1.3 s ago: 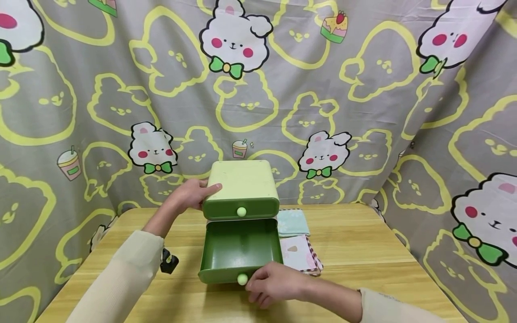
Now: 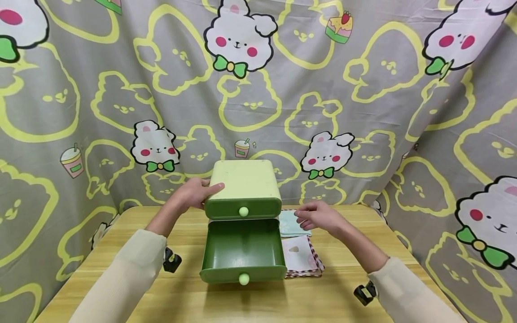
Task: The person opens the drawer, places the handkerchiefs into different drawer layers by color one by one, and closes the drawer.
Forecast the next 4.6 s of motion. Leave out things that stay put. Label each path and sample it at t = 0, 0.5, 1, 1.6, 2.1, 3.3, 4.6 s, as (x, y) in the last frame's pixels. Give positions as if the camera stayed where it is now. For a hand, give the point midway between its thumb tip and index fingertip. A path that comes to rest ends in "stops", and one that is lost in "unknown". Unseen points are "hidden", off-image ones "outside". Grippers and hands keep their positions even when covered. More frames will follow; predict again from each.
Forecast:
white handkerchief with checkered border: (301, 256) (301, 256) (301, 256) (300, 255) (299, 254) (298, 252) (302, 227)
right hand: (296, 216) (311, 229) (315, 241) (311, 243) (306, 245) (304, 247) (309, 213)

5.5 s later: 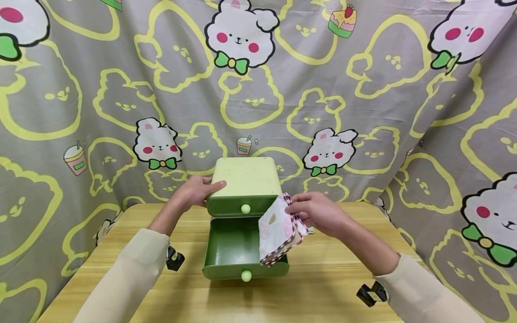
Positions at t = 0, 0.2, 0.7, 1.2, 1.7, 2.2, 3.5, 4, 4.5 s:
white handkerchief with checkered border: (279, 230) (269, 231) (253, 234) (253, 240) (255, 246) (254, 244) (245, 238) stops
right hand: (285, 213) (276, 215) (261, 219) (264, 227) (269, 240) (269, 241) (261, 234) (262, 234) (267, 229)

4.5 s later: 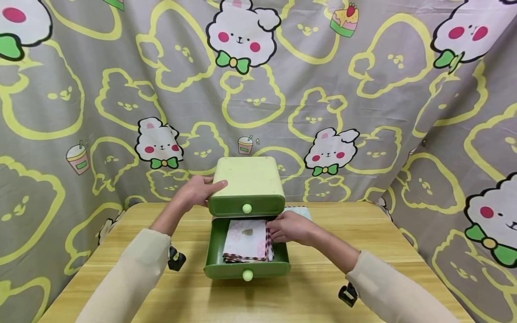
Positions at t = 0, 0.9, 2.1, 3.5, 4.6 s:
green drawer with round knob: (247, 262) (247, 262) (247, 262) (246, 248) (244, 230)
right hand: (269, 228) (250, 248) (245, 292) (243, 262) (245, 236)

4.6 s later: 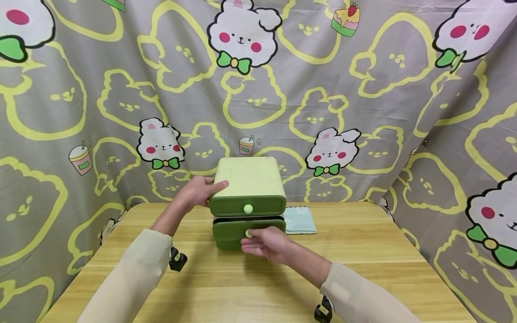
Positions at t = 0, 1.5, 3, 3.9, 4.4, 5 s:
green drawer with round knob: (234, 248) (234, 248) (246, 242) stops
right hand: (247, 236) (246, 233) (248, 248) stops

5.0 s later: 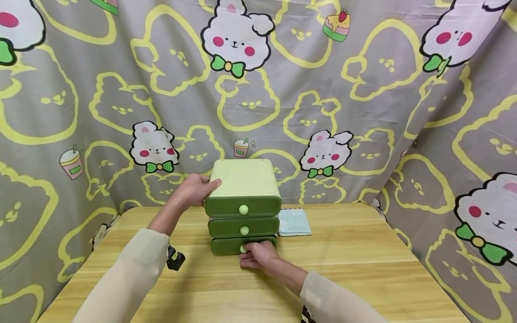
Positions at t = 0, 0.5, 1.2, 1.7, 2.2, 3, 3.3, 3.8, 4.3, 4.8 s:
green drawer with round knob: (242, 246) (243, 248) (242, 255) (243, 264) (243, 268) stops
right hand: (242, 252) (242, 256) (241, 268) (242, 284) (242, 294) (242, 298) (243, 303) (248, 298) (250, 258) (273, 202)

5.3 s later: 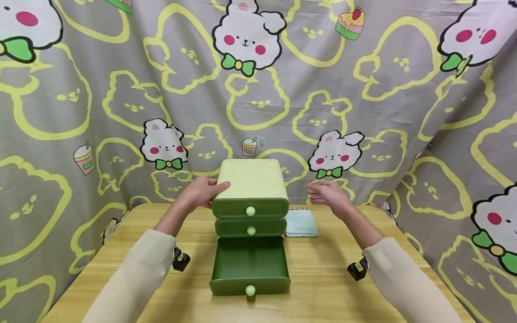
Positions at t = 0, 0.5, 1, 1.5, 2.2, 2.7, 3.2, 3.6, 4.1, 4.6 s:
right hand: (309, 187) (315, 203) (318, 211) (317, 214) (313, 217) (310, 220) (310, 220) (310, 216) (313, 211) (315, 205)

